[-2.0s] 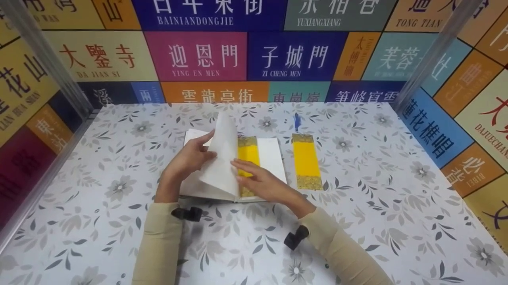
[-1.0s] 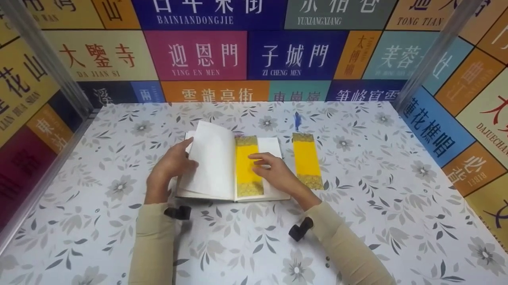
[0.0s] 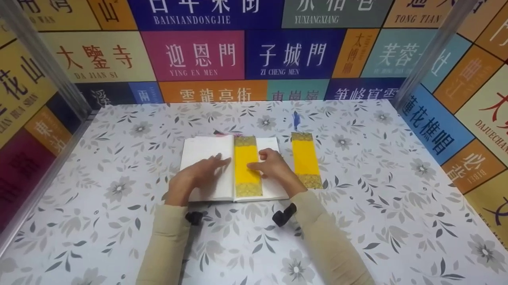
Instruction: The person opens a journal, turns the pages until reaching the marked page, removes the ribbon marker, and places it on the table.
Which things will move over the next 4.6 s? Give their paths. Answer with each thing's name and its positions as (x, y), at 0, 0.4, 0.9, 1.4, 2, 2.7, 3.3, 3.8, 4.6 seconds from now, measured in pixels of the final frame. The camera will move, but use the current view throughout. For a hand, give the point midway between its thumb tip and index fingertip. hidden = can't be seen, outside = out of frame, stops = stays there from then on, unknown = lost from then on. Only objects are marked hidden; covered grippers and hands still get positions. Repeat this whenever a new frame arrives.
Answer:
yellow bookmark: (247, 166) (247, 167) (247, 167) (248, 164) (249, 157) (275, 132) (312, 111) (324, 137) (332, 159)
right hand: (259, 156) (258, 157) (259, 161) (260, 157) (263, 146) (291, 125) (328, 103) (338, 128) (342, 151)

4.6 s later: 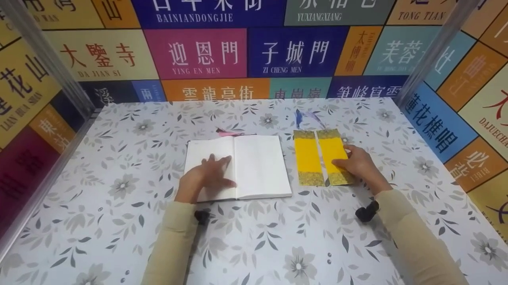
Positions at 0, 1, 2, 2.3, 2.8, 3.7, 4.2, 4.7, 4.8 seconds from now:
right hand: (344, 149) (309, 147) (266, 179) (266, 183) (268, 181) (286, 144) (287, 146) stops

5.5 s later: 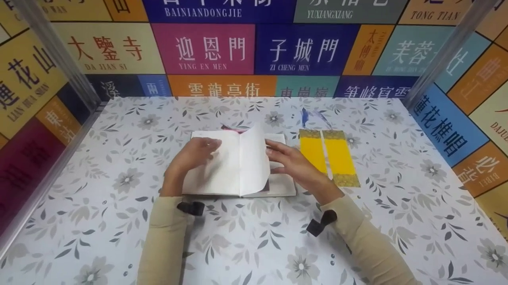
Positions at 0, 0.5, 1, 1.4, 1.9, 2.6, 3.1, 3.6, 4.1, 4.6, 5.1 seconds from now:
red bookmark: (266, 187) (266, 187) (266, 187) (266, 187) (266, 187) (266, 187) (254, 162) (255, 162) (253, 160) (256, 152) (285, 132)
left hand: (225, 141) (228, 125) (222, 131) (211, 136) (199, 149) (237, 154) (240, 161) unknown
right hand: (269, 142) (243, 149) (235, 153) (247, 153) (259, 148) (266, 146) (265, 147) (265, 151) (264, 153) (270, 139) (300, 122)

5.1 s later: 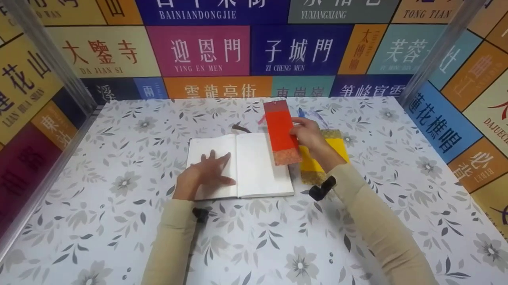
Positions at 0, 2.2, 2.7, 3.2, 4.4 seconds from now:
red bookmark: (282, 132) hidden hidden (361, 157) (362, 157)

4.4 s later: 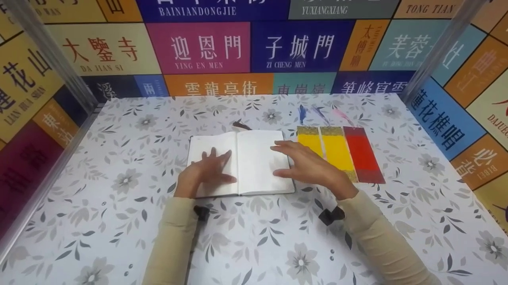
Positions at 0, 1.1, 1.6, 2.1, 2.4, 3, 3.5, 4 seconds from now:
left hand: (238, 160) (237, 161) (237, 160) (237, 160) (237, 160) (231, 150) (224, 130) (222, 121)
right hand: (278, 157) (271, 179) (277, 173) (287, 142) (292, 136) (285, 140) (266, 134) (236, 146)

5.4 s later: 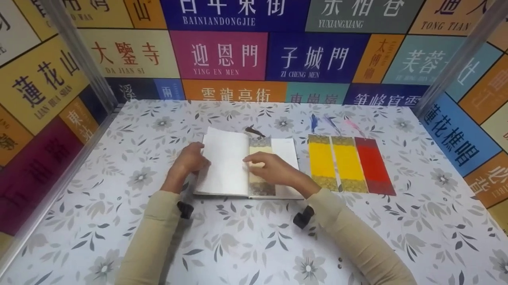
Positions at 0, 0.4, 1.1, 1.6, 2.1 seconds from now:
left hand: (210, 151) (213, 150) (243, 166) stops
right hand: (252, 161) (271, 146) (274, 148) (270, 152) (270, 152)

